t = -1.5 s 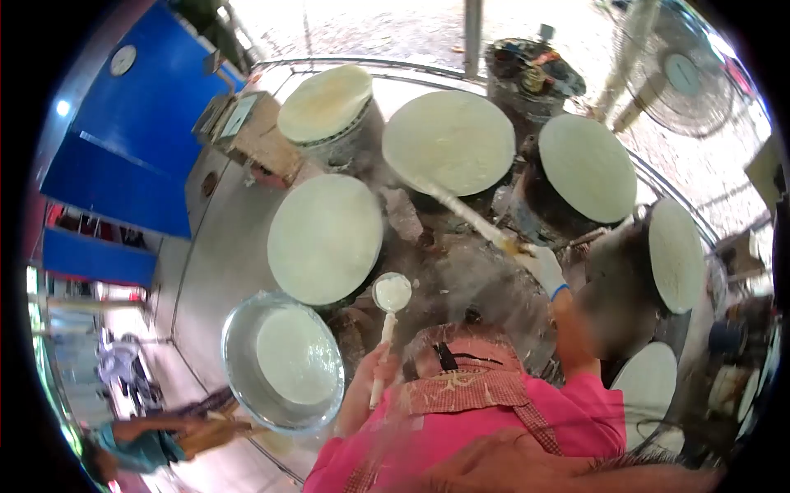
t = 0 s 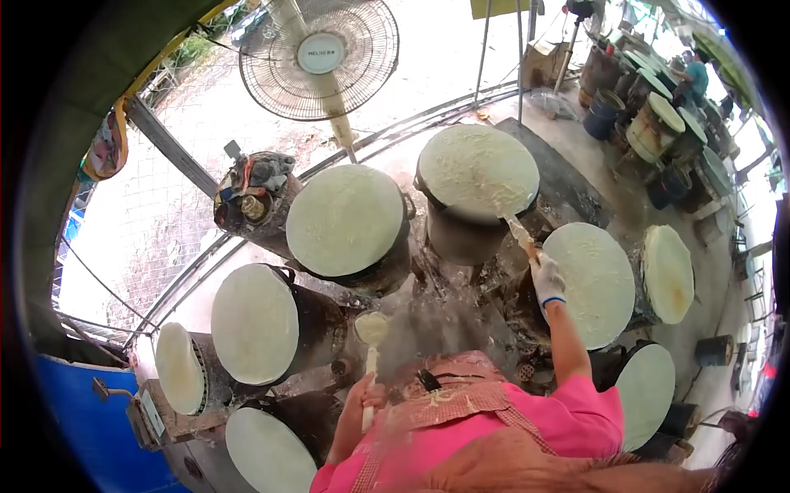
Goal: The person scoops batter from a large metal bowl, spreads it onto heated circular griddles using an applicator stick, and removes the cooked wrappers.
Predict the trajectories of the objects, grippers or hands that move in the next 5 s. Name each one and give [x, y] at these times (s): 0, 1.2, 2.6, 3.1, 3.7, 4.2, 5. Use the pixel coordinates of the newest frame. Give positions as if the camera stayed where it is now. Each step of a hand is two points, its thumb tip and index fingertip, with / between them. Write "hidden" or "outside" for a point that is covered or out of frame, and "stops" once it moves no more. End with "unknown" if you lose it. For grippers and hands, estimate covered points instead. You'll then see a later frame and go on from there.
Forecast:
metal ladle with pale handle: [372, 360] hidden [293, 486] outside outside outside hidden
long wooden spreading stick: [521, 234] [243, 404] [137, 315] [210, 431] outside outside outside
thin round wrapper: [254, 323] [254, 323] [163, 371] [179, 368] stops
right hand: [532, 260]/[536, 256] [263, 384]/[261, 375] [150, 326]/[157, 331] [172, 346]/[174, 336] outside outside outside

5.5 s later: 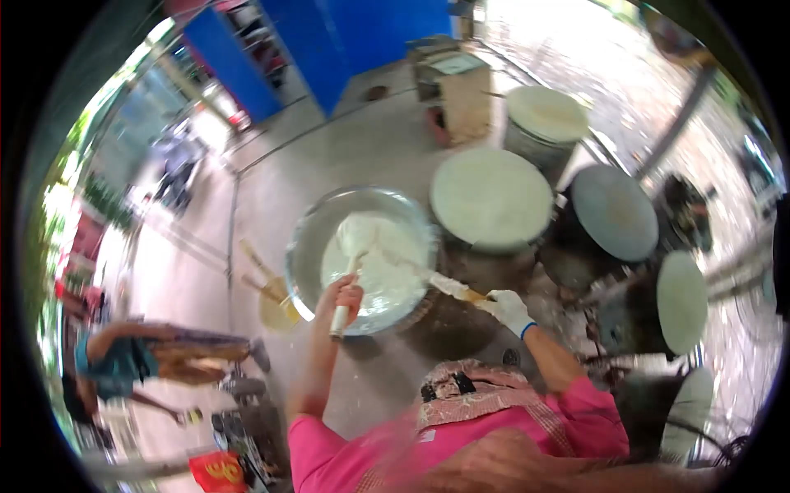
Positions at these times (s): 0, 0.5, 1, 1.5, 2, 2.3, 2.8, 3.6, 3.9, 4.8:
metal ladle with pale handle: [352, 271] [566, 249] [637, 198] [633, 157] [560, 221] [562, 221] [566, 222] [552, 252] [548, 270] [531, 295]
long wooden spreading stick: [434, 280] [593, 300] [661, 241] [654, 233] [625, 205] [625, 214] [649, 213] [656, 191] [626, 216] [628, 232]
left hand: [349, 272]/[346, 281] [562, 246]/[565, 251] [636, 212]/[635, 201] [626, 172]/[631, 153] [550, 241]/[554, 222] [551, 243]/[557, 223] [558, 249]/[558, 229] [552, 283]/[545, 263] [551, 294]/[543, 275] [533, 322]/[526, 304]
right hand: [479, 307]/[486, 303] [612, 344]/[612, 345] [659, 282]/[661, 282] [651, 260]/[649, 265] [624, 230]/[624, 231] [625, 238]/[623, 237] [657, 240]/[654, 239] [665, 219]/[662, 223] [651, 243]/[648, 242] [656, 240]/[657, 242]

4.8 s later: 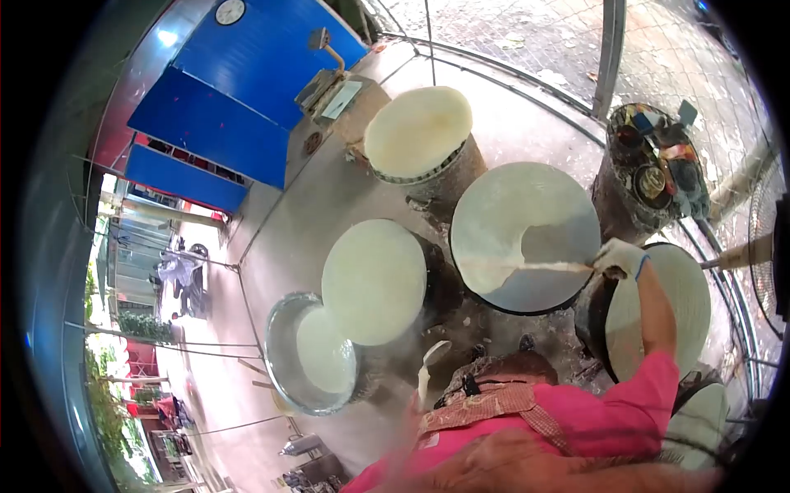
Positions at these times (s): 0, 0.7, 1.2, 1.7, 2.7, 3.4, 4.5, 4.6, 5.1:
metal ladle with pale handle: [423, 380] [390, 392] [362, 407] [386, 403] [419, 392] [394, 375] [449, 350] [451, 362] [494, 460]
long wooden spreading stick: [541, 266] [532, 323] [483, 327] [511, 333] [596, 244] [600, 255] [521, 336] [529, 347] outside
left hand: [425, 408]/[418, 390] [384, 419]/[388, 400] [353, 432]/[367, 415] [376, 424]/[389, 413] [411, 415]/[415, 411] [393, 390]/[387, 398] [440, 353]/[448, 363] [440, 367]/[455, 371] [489, 454]/[474, 455]
right hand: [591, 261]/[595, 262] [532, 380]/[539, 370] [479, 358]/[490, 351] [517, 366]/[523, 362] [588, 278]/[589, 281] [594, 296]/[596, 295] [517, 394]/[529, 392] [514, 406]/[528, 403] outside

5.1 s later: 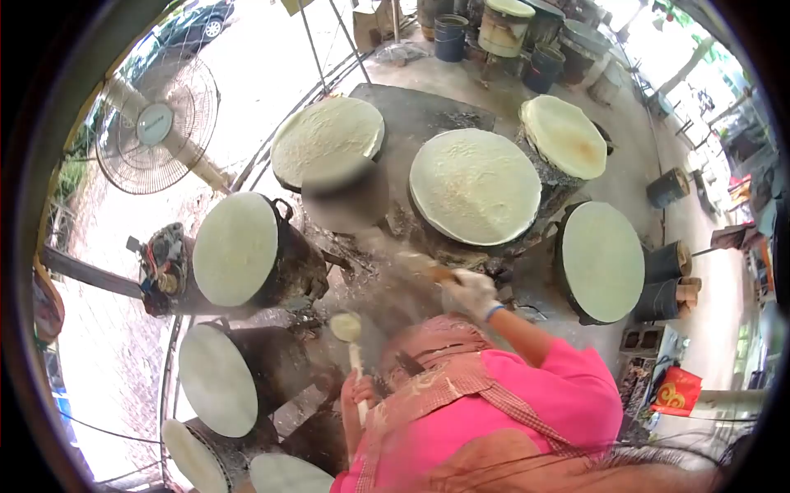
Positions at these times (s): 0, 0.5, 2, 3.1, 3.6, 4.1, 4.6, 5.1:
metal ladle with pale handle: [355, 360] [355, 317] [387, 268] [294, 289] [361, 258] [387, 255] [398, 333] outside
long wooden spreading stick: [413, 261] [390, 218] [606, 151] [354, 32] [532, 87] [635, 160] [572, 320] outside
thin round wrapper: [475, 185] [475, 185] [564, 137] [560, 131] [560, 131] hidden hidden hidden
thin round wrapper: [327, 142] [327, 142] [327, 142] [335, 84] [527, 54] [562, 142] hidden hidden
left hand: [352, 368]/[353, 385] [347, 331]/[350, 343] [383, 278]/[392, 272] [296, 298]/[300, 304] [356, 270]/[359, 275] [381, 267]/[387, 272] [409, 347]/[414, 343] outside
right hand: [444, 285]/[451, 277] [447, 233]/[451, 224] [588, 161]/[594, 166] [360, 55]/[362, 59] [575, 60]/[573, 63] [605, 170]/[602, 178] [445, 115]/[446, 113] [370, 492]/[358, 485]

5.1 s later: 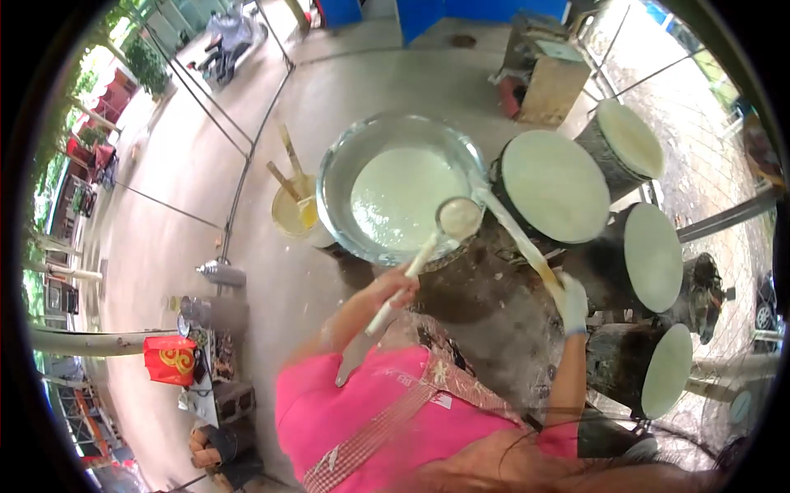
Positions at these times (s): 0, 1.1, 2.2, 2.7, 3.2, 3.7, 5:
metal ladle with pale handle: [421, 259] [351, 136] [611, 353] [653, 482] [654, 477] [656, 420] [656, 420]
long wooden spreading stick: [517, 237] [451, 157] [581, 406] outside outside stops
left hand: [416, 280]/[417, 258] [357, 135]/[351, 141] [611, 350]/[610, 356] [647, 483]/[649, 482] [648, 471]/[657, 472] [653, 411]/[659, 416] [650, 411]/[659, 413]
right hand: [549, 282]/[556, 279] [487, 213]/[497, 202] [560, 442]/[556, 443] outside outside [615, 489]/[612, 488] outside

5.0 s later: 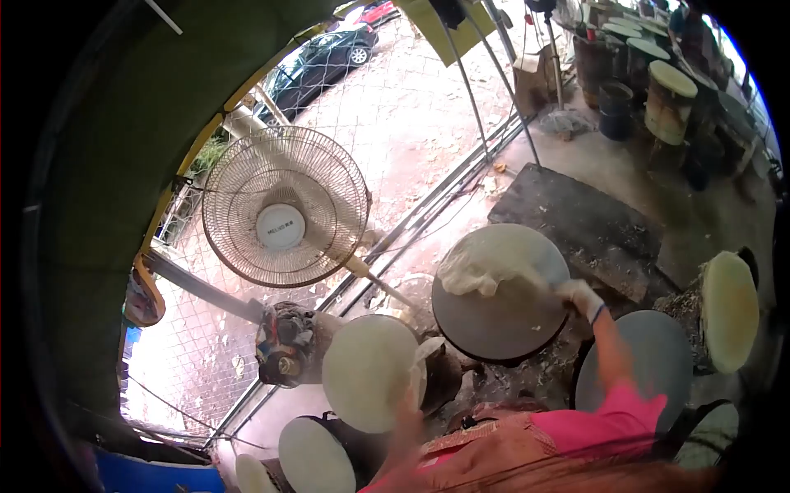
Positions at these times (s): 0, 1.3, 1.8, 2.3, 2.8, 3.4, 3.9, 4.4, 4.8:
metal ladle with pale handle: [417, 376] [409, 427] [393, 437] [364, 454] [377, 462] [407, 441] [409, 434] [392, 437] [399, 422]
long wooden spreading stick: [525, 283] [512, 316] [558, 354] [513, 374] [516, 346] [550, 334] [551, 258] [527, 325] [541, 296]
left hand: [418, 410]/[408, 389] [422, 458]/[404, 439] [397, 466]/[385, 447] [369, 485]/[362, 461] [375, 490]/[385, 476] [417, 445]/[420, 433] [414, 443]/[415, 432] [392, 458]/[392, 452] [398, 438]/[398, 443]
right hand: [554, 295]/[554, 300] [569, 304]/[568, 302] [628, 375]/[623, 375] [521, 412]/[528, 408] [523, 375]/[528, 370] [553, 377]/[554, 380] [559, 284]/[562, 289] [532, 360]/[532, 356] [559, 323]/[562, 323]

